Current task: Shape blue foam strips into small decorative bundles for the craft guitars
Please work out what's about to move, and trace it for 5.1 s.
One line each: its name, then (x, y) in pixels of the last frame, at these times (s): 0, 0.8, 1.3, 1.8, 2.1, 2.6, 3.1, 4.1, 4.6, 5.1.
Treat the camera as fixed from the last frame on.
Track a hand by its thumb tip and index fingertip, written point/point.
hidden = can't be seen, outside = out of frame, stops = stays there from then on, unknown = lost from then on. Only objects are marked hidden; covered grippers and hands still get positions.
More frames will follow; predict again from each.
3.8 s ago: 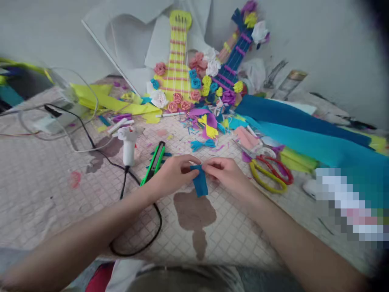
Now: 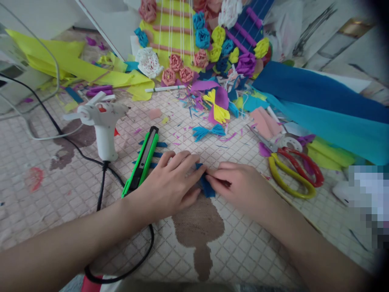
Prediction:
small dark blue paper strip: (206, 183) (205, 182) (207, 181) (207, 179) (205, 179) (205, 189) (200, 184) (195, 184) stops
left hand: (198, 186)/(205, 170) (197, 185)/(204, 168) (206, 191)/(209, 167) (204, 169)/(201, 155) (200, 166)/(208, 159) (201, 170)/(202, 169) (192, 169)/(192, 176) (192, 167)/(191, 172) stops
right hand: (211, 177)/(213, 186) (214, 178)/(210, 181) (216, 167)/(217, 168) (210, 167)/(209, 170) (209, 165)/(207, 168) (201, 178)/(204, 179) (207, 166)/(206, 172) (203, 167)/(198, 169) stops

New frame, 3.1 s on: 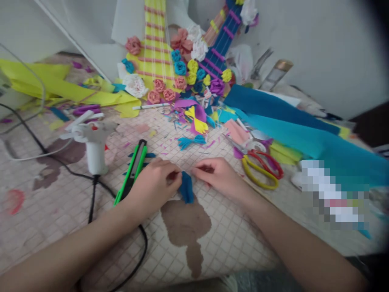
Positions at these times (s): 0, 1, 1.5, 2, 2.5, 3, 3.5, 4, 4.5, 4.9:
right hand: (192, 171)/(191, 176) (188, 172)/(184, 174) stops

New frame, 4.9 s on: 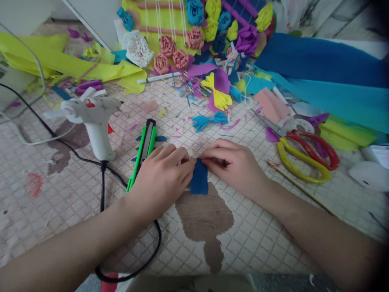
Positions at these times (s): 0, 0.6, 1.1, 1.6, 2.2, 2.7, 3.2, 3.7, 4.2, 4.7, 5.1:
left hand: (194, 166)/(193, 168) (195, 168)/(195, 167) (194, 170)/(196, 168) (193, 169)/(194, 170) (193, 168)/(192, 171) (197, 169)/(194, 171) (196, 170)/(192, 173) (196, 170)/(194, 173) (191, 177)/(192, 171) (189, 176)/(197, 169) (188, 175)/(193, 162)
right hand: (206, 160)/(199, 162) (206, 160)/(200, 162) (206, 161)/(200, 162) (206, 160)/(200, 161) (205, 162)/(197, 166) (204, 155)/(198, 157) (198, 156)/(199, 153) (198, 157)/(200, 151) (199, 157)/(199, 152) (202, 158)/(196, 157) (201, 165)/(200, 165)

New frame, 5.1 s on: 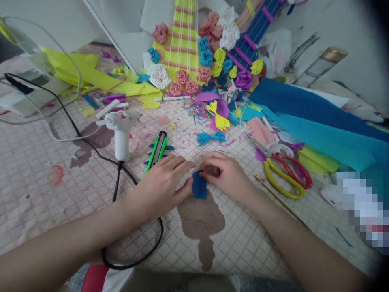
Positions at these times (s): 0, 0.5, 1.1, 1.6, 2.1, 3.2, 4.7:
small dark blue paper strip: (199, 185) (194, 172) (199, 191) (200, 190) (201, 186) (202, 189) (202, 189)
left hand: (191, 179)/(196, 170) (191, 173)/(186, 183) (193, 186)/(186, 195) (193, 182)/(187, 187) (192, 182)/(192, 184) (195, 182)/(199, 176) (193, 183)/(197, 178)
right hand: (202, 173)/(200, 173) (207, 170)/(208, 168) (202, 183)/(203, 188) (202, 182)/(202, 184) (208, 174)/(206, 176) (207, 176)/(202, 179) (205, 181)/(202, 186)

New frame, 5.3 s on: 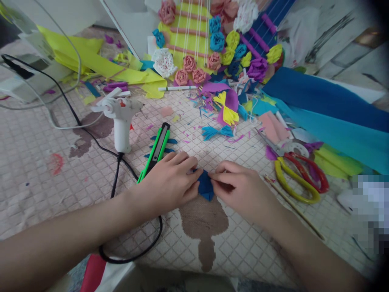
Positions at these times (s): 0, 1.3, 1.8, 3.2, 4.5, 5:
small dark blue paper strip: (205, 186) (208, 188) (213, 186) (199, 190) (199, 184) (196, 186)
left hand: (200, 182)/(199, 176) (201, 180)/(202, 176) (207, 176)/(206, 164) (201, 172)/(200, 177) (203, 173)/(201, 178) (196, 170)/(194, 175)
right hand: (215, 180)/(210, 186) (211, 173)/(211, 180) (212, 171)/(211, 178) (207, 178)/(206, 183) (209, 174)/(208, 182) (208, 171)/(209, 175)

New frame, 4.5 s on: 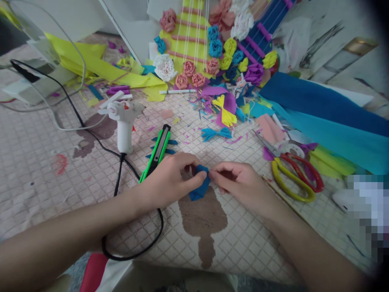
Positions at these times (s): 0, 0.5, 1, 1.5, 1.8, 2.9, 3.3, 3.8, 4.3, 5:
small dark blue paper strip: (199, 182) (196, 185) (195, 186) (195, 187) (195, 188) (194, 187) (195, 187) (195, 187) (196, 188) (190, 186)
left hand: (203, 173)/(201, 177) (196, 170)/(194, 175) (195, 172)/(193, 174) (197, 174)/(195, 177) (197, 176)/(196, 178) (194, 176)/(196, 176) (195, 178)/(194, 181) (194, 178)/(192, 182) (191, 182)/(189, 182) (195, 171)/(197, 170)
right hand: (209, 174)/(208, 181) (207, 171)/(208, 174) (205, 174)/(206, 177) (206, 175)/(205, 178) (206, 175)/(204, 177) (205, 175)/(196, 178) (205, 175)/(196, 177) (204, 175)/(195, 176) (207, 180)/(199, 180) (201, 176)/(196, 177)

